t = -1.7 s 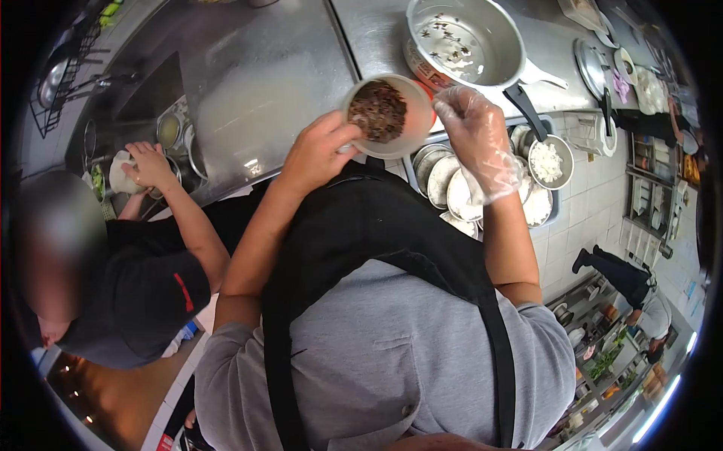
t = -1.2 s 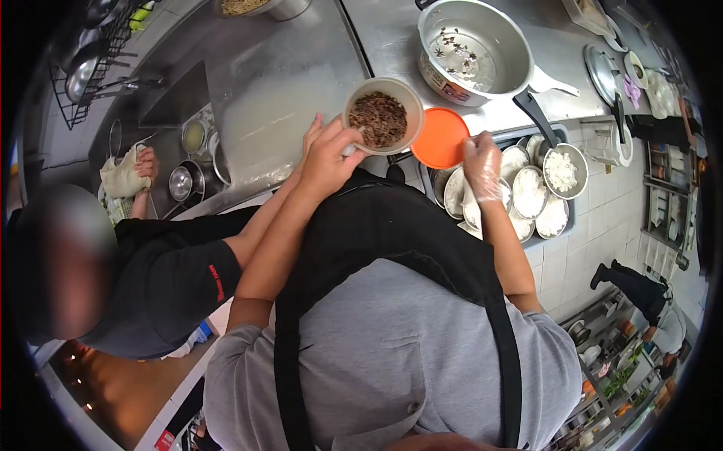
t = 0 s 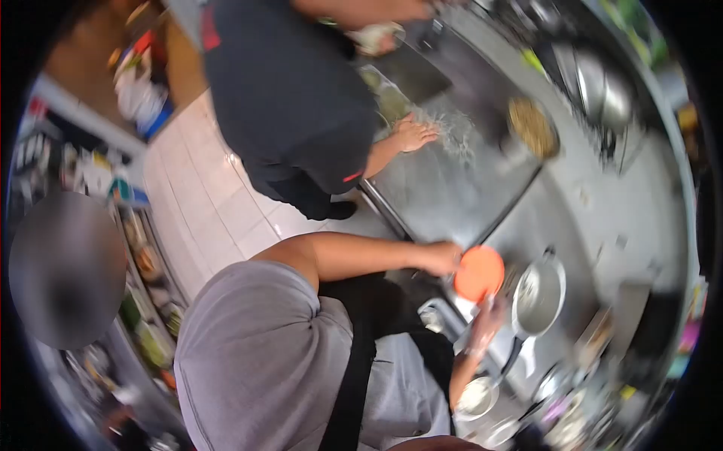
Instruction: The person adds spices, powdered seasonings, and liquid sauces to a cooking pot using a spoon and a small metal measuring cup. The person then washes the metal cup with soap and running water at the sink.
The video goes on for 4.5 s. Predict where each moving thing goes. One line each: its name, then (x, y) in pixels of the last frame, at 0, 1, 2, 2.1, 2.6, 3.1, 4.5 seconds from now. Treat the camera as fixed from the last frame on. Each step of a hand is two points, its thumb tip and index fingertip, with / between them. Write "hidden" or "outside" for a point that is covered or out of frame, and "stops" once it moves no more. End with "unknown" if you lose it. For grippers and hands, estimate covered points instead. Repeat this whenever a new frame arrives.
translucent plastic spice container: (462, 274) (135, 282) (81, 176) (84, 166) (82, 156) (81, 147) (163, 322)
round orange plastic lid: (479, 274) (130, 274) (82, 162) (83, 152) (91, 113) (82, 148) (148, 339)
left hand: (461, 269)/(454, 262) (130, 271)/(146, 267) (77, 184)/(86, 179) (83, 173)/(90, 170) (74, 154)/(71, 156) (100, 139)/(106, 143) (181, 327)/(195, 342)
right hand: (493, 291)/(494, 288) (120, 260)/(125, 255) (79, 154)/(83, 159) (80, 144)/(84, 147) (90, 109)/(95, 111) (79, 149)/(84, 152) (141, 315)/(157, 361)

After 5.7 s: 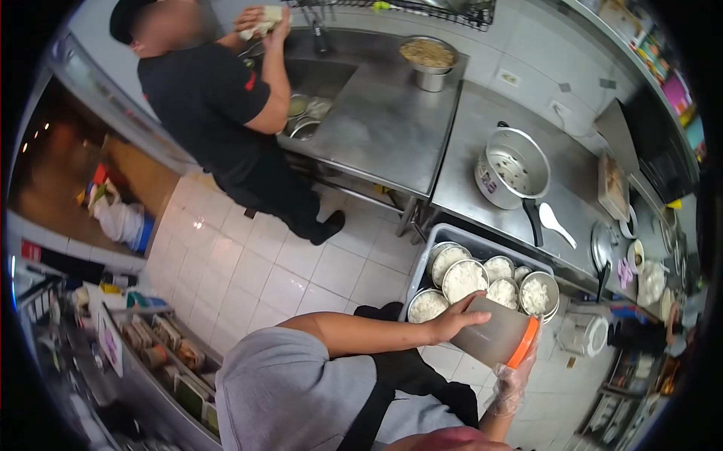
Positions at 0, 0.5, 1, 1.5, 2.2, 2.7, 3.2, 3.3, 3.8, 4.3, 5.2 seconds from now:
translucent plastic spice container: (491, 331) (560, 401) hidden hidden outside hidden hidden hidden hidden hidden hidden
round orange plastic lid: (524, 343) (562, 416) (577, 430) outside outside hidden hidden hidden hidden hidden hidden
aluminium pressure cooker pot with black handle: (513, 167) (513, 167) (513, 167) (513, 167) (513, 167) (513, 167) (513, 167) (513, 167) (513, 167) (488, 210) (502, 312)
metal pressure cooker lid with black handle: (602, 245) (602, 245) (602, 245) (602, 245) (602, 245) (602, 245) (602, 245) (602, 245) (602, 245) (602, 263) (583, 265)
left hand: (485, 313)/(486, 294) (565, 388)/(571, 379) (581, 408)/(572, 408) (538, 448)/(535, 443) outside/(518, 445) outside/(521, 446) (525, 436)/(517, 432) (527, 432)/(520, 428) (554, 382)/(551, 374) (563, 298)/(561, 301) (588, 368)/(586, 368)
right hand: (498, 363)/(535, 316) (572, 435)/(586, 409) (572, 437)/(567, 436) outside outside (516, 439)/(514, 437) (521, 431)/(521, 430) (526, 429)/(525, 428) (587, 365)/(587, 361) (607, 314)/(615, 305) (615, 329)/(615, 320)

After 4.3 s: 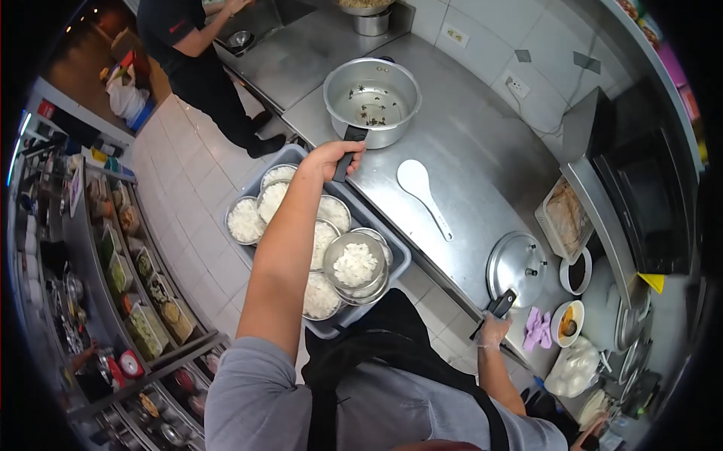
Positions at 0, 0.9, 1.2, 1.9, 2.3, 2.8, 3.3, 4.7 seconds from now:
aluminium pressure cooker pot with black handle: (372, 101) (320, 188) (294, 358) outside outside outside outside outside
metal pressure cooker lid with black handle: (517, 268) (484, 245) (444, 247) (334, 427) outside outside outside outside
left hand: (364, 142)/(363, 150) (369, 303)/(365, 303) (380, 447)/(377, 444) outside outside outside outside outside
right hand: (487, 312)/(509, 310) (487, 331)/(494, 315) (479, 385)/(474, 379) (389, 447)/(391, 445) outside outside outside outside

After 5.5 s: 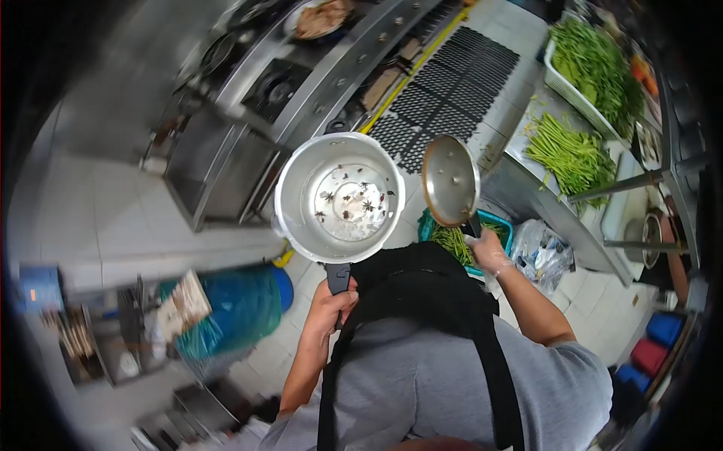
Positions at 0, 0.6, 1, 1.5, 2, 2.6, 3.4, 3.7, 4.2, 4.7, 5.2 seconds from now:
aluminium pressure cooker pot with black handle: (340, 198) (352, 38) outside outside outside outside outside outside outside outside outside
metal pressure cooker lid with black handle: (451, 180) (453, 68) outside outside outside outside outside hidden hidden hidden hidden
left hand: (355, 293)/(354, 284) (309, 88)/(312, 88) (375, 19)/(377, 21) (425, 5)/(425, 6) outside/(445, 0) outside outside outside outside outside outside
right hand: (467, 238)/(471, 237) (430, 131)/(435, 138) (490, 42)/(497, 43) outside outside outside outside outside outside outside outside

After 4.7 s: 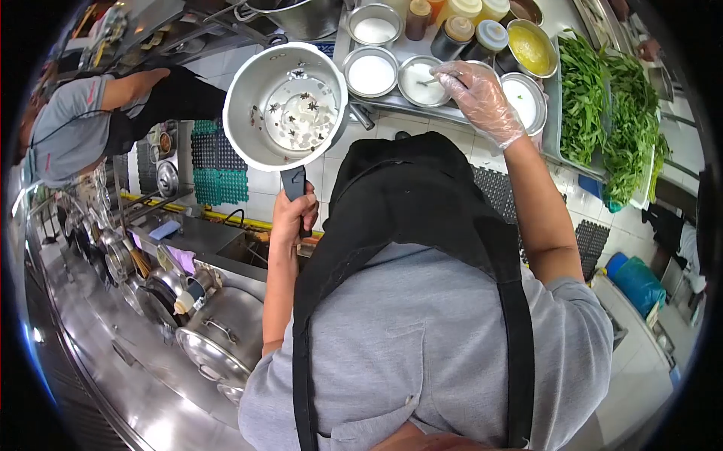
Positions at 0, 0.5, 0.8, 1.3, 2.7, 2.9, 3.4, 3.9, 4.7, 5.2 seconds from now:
metal spoon: (437, 79) (434, 68) (403, 68) (409, 73) (341, 88) (377, 86) (454, 90) (452, 96) (318, 108) (456, 85)
left hand: (313, 198)/(311, 192) (296, 190)/(294, 186) (295, 193)/(292, 190) (295, 204)/(294, 198) (293, 203)/(291, 200) stops
right hand: (445, 80)/(441, 75) (453, 77)/(445, 71) (426, 66)/(419, 64) (429, 66)/(423, 66) (369, 90)/(364, 81) (344, 121)/(334, 111) (476, 96)/(470, 91) (488, 104)/(480, 100) (347, 109)/(346, 95) (475, 94)/(471, 86)

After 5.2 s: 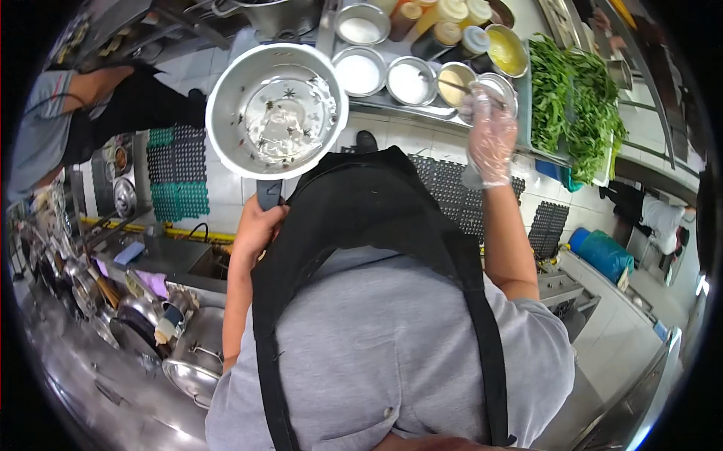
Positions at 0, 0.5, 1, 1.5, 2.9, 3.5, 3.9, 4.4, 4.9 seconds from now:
metal spoon: (452, 85) (435, 93) (450, 91) (433, 94) (490, 96) (477, 101) (480, 99) (362, 92) (480, 75)
right hand: (478, 96)/(472, 88) (467, 100)/(459, 97) (480, 99)/(472, 94) (471, 105)/(464, 103) (511, 106)/(506, 100) (505, 113)/(500, 111) (512, 118)/(505, 112) (423, 96)/(410, 88) (510, 97)/(504, 86)

